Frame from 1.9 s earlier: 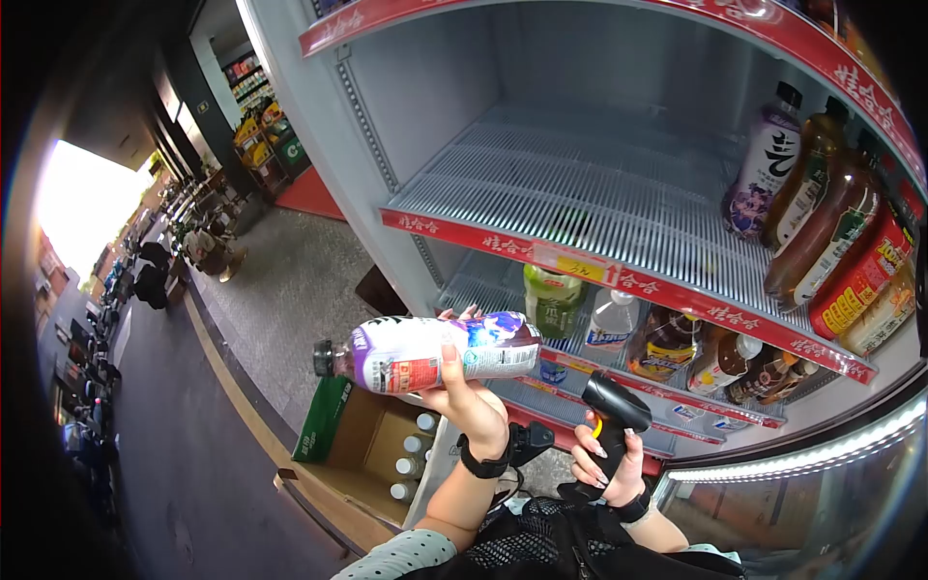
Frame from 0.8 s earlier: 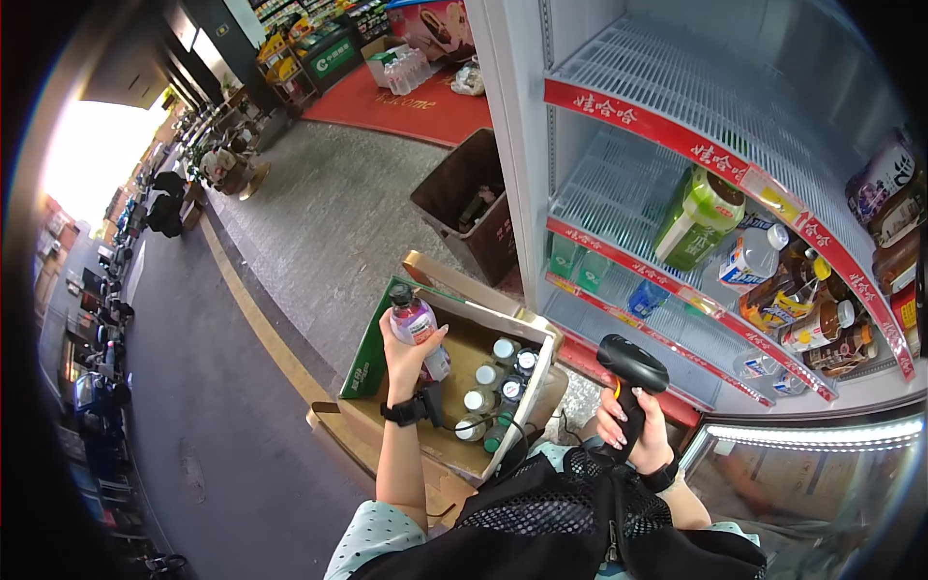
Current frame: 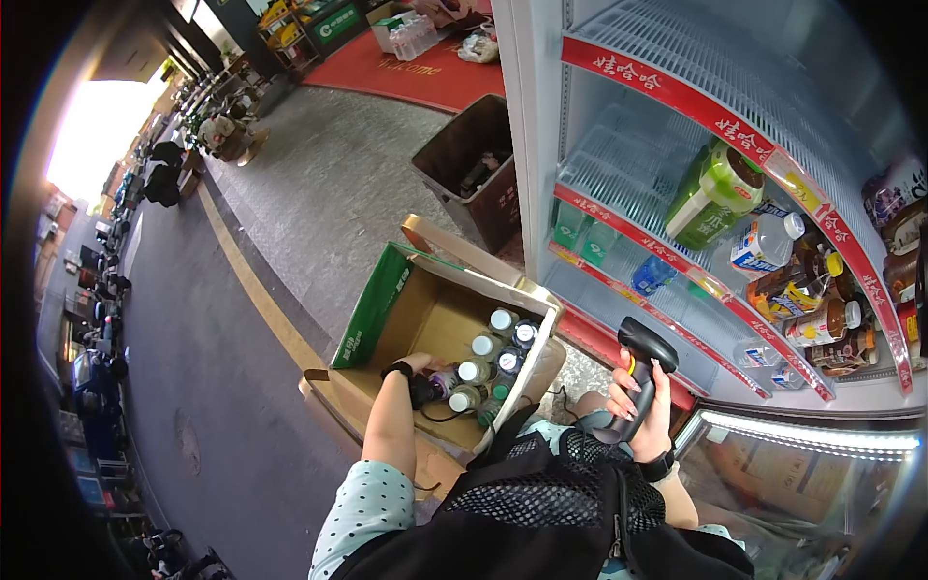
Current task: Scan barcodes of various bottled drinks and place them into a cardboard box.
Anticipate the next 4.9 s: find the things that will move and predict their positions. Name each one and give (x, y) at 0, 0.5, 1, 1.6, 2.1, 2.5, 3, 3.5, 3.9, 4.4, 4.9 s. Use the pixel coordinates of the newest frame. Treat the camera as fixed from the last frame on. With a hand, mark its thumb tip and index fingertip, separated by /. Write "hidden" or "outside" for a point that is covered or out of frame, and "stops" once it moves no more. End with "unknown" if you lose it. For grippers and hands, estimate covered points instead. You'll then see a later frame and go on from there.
black handheld barcode scanner: (642, 368) (672, 353) (741, 380) (801, 413) (812, 438) (812, 435) (818, 447) (807, 444) (798, 430) (751, 377) (666, 349)
purple grape drink bottle with black cap: (898, 188) (898, 188) (898, 188) (898, 188) (907, 182) (917, 222) (830, 432) (818, 420) (809, 409) (660, 387) (433, 317)
left hand: (445, 362)/(450, 362) (449, 389)/(442, 386) (405, 287)/(403, 283) unknown
right hand: (657, 358)/(625, 351) (669, 353)/(644, 351) (753, 376)/(734, 365) (804, 416)/(796, 401) (815, 439)/(809, 421) (813, 439)/(809, 417) (802, 475)/(806, 434) (803, 470)/(788, 451) (800, 448)/(778, 427) (761, 374)/(732, 359) (679, 342)/(644, 339)

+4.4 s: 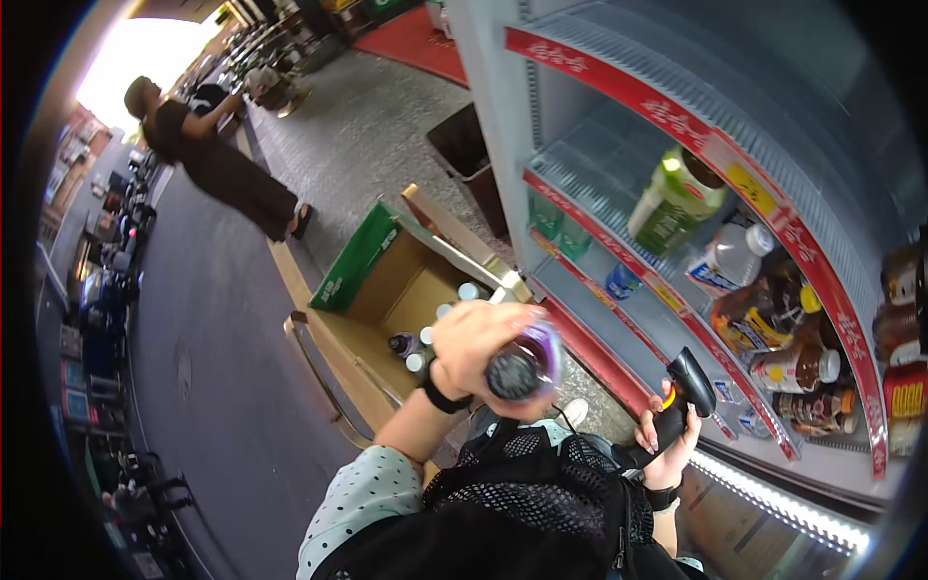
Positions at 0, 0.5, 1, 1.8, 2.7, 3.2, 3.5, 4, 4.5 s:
black handheld barcode scanner: (682, 402) (583, 345) (565, 352) (635, 423) (726, 495) (725, 495) (729, 488) (735, 456) (627, 426)
purple grape drink bottle with black cap: (525, 365) (392, 275) (418, 314) (426, 320) stops
amber kvass bottle with green cap: hidden hidden hidden hidden hidden (911, 281) (846, 498) (448, 416) (368, 354)
left hand: (542, 372)/(519, 309) (406, 278)/(385, 258) (427, 321)/(423, 302) (400, 295)/(383, 268) unknown
right hand: (693, 401)/(665, 376) (597, 340)/(564, 329) (577, 352)/(550, 340) (647, 418)/(627, 402) (733, 493)/(732, 479) (735, 496)/(735, 478) (740, 489)/(741, 468) (736, 487)/(716, 430) (621, 458)/(579, 404)

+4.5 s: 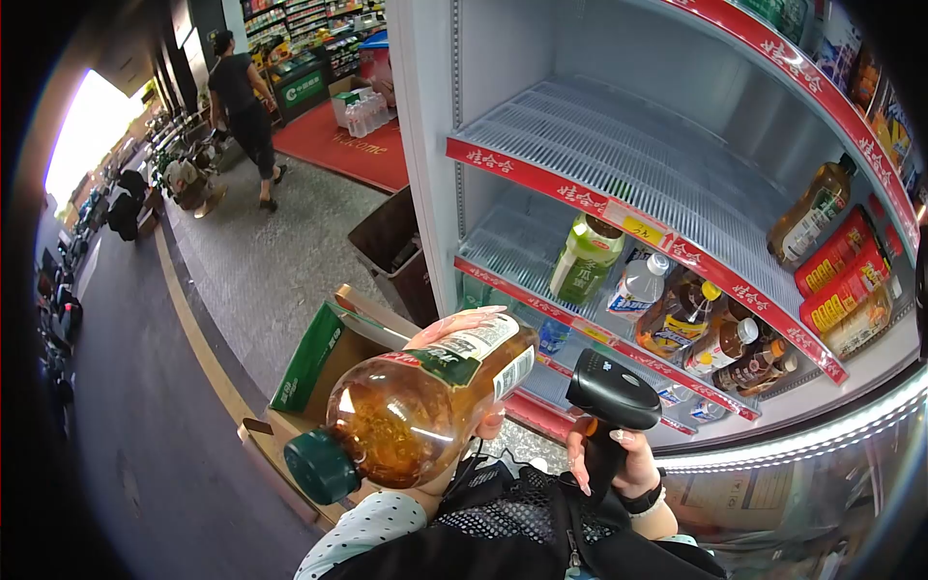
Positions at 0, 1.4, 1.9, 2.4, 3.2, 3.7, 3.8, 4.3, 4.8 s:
black handheld barcode scanner: (610, 409) (539, 406) (558, 405) (568, 411) (586, 402) (649, 407) (663, 408) (702, 428) (712, 434)
amber kvass bottle with green cap: (420, 399) (370, 374) (384, 370) (388, 377) hidden hidden hidden hidden hidden
left hand: (501, 422)/(469, 319) (389, 387)/(368, 363) (393, 395)/(379, 370) (398, 398)/(388, 375) (374, 396)/(368, 390) (453, 304)/(452, 307) (585, 288)/(584, 289) (828, 237)/(808, 193) (824, 239)/(817, 229)
right hand: (617, 428)/(568, 411) (543, 399)/(522, 397) (549, 397)/(532, 394) (572, 398)/(555, 398) (591, 391)/(573, 390) (655, 398)/(639, 396) (668, 400)/(652, 398) (708, 421)/(694, 412) (717, 428)/(705, 421)

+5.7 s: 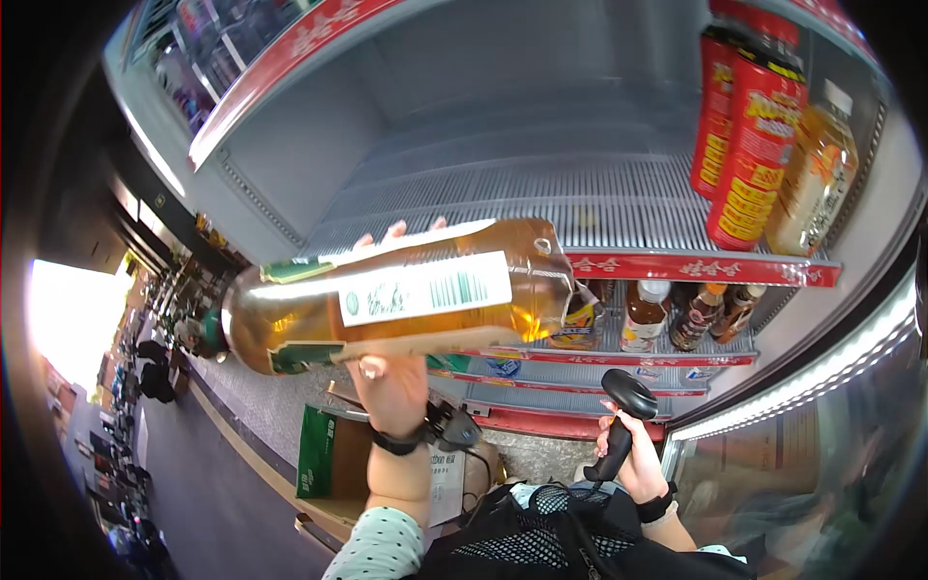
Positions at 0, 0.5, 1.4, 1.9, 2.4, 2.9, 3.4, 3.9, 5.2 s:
black handheld barcode scanner: (624, 413) (530, 427) (430, 481) (417, 469) (418, 447) (405, 427) (425, 425) (444, 440) (462, 438)
amber kvass bottle with green cap: (392, 297) (317, 396) (310, 403) (312, 409) (300, 428) (282, 437) (309, 423) (354, 428) (389, 427)
left hand: (367, 361)/(351, 271) (343, 433)/(288, 361) (320, 442)/(287, 384) (303, 441)/(287, 394) (289, 452)/(292, 415) (300, 463)/(294, 414) (322, 431)/(315, 411) (367, 427)/(369, 423) (391, 443)/(377, 425)
right hand: (623, 413)/(607, 403) (524, 470)/(494, 425) (424, 518)/(418, 460) (398, 512)/(397, 430) (406, 485)/(403, 432) (404, 435)/(398, 426) (423, 422)/(415, 421) (444, 433)/(436, 434) (459, 433)/(451, 435)

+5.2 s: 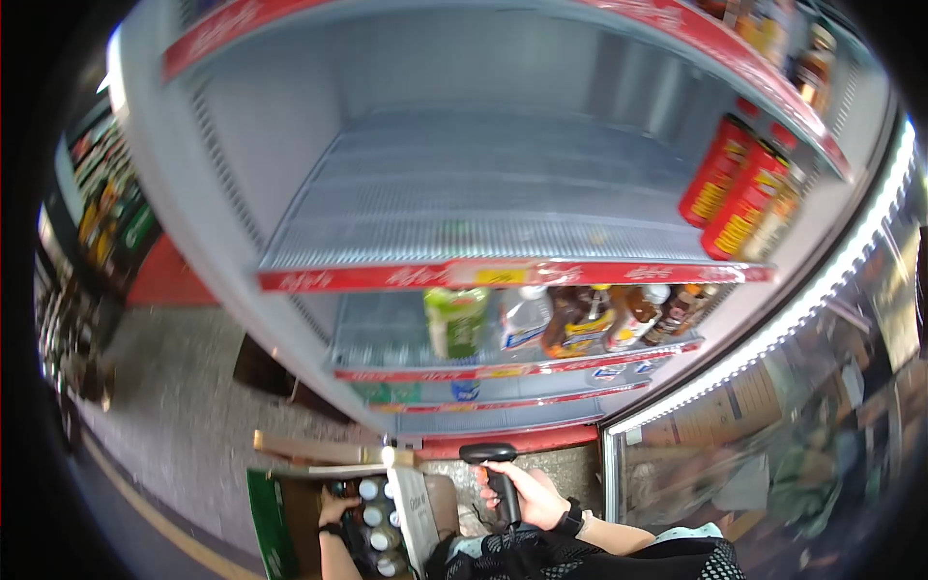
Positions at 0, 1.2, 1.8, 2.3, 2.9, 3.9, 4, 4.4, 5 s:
black handheld barcode scanner: (494, 471) (665, 403) (687, 389) (722, 385) (675, 411) (514, 449) (501, 454) (453, 474) (476, 481)
red-labelled bottle with red cap: (747, 196) (716, 173) (710, 172) (730, 345) (641, 407) (362, 544) (332, 546) (275, 538) (332, 544)
left hand: (352, 507)/(326, 491) (742, 232)/(716, 181) (749, 239)/(728, 198) (739, 335)/(717, 266) (631, 401)/(620, 357) (413, 518)/(367, 494) (382, 532)/(339, 506) (305, 529)/(277, 518) (350, 553)/(327, 533)
right hand: (491, 467)/(478, 473) (668, 394)/(653, 396) (692, 388)/(672, 382) (729, 408)/(700, 398) (698, 437)/(647, 439) (527, 444)/(504, 468) (514, 450)/(494, 472) (461, 469)/(446, 486) (483, 478)/(467, 493)

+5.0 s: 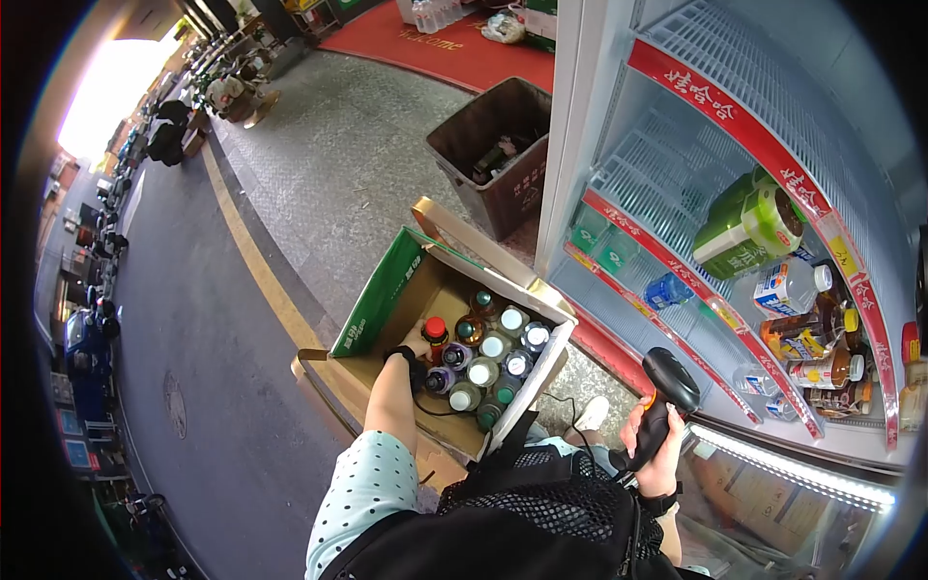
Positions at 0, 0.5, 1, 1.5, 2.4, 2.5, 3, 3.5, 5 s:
black handheld barcode scanner: (666, 399) (663, 408) (672, 406) (723, 419) (798, 445) (804, 451) (808, 455) (806, 454) (772, 416)
red-labelled bottle with red cap: (435, 338) (419, 365) stops
red-labelled bottle with red cap: (914, 380) (914, 380) (914, 380) (914, 380) (914, 380) (914, 380) hidden (911, 282) (666, 306)
left hand: (434, 351)/(428, 318) (421, 320)/(426, 323) (404, 355)/(396, 353) (432, 284)/(409, 277) unknown
right hand: (675, 402)/(646, 401) (674, 408)/(647, 408) (674, 408)/(652, 408) (731, 417)/(713, 414) (798, 449)/(792, 438) (803, 454)/(797, 443) (807, 460)/(804, 449) (805, 461)/(801, 447) (779, 440)/(750, 425)

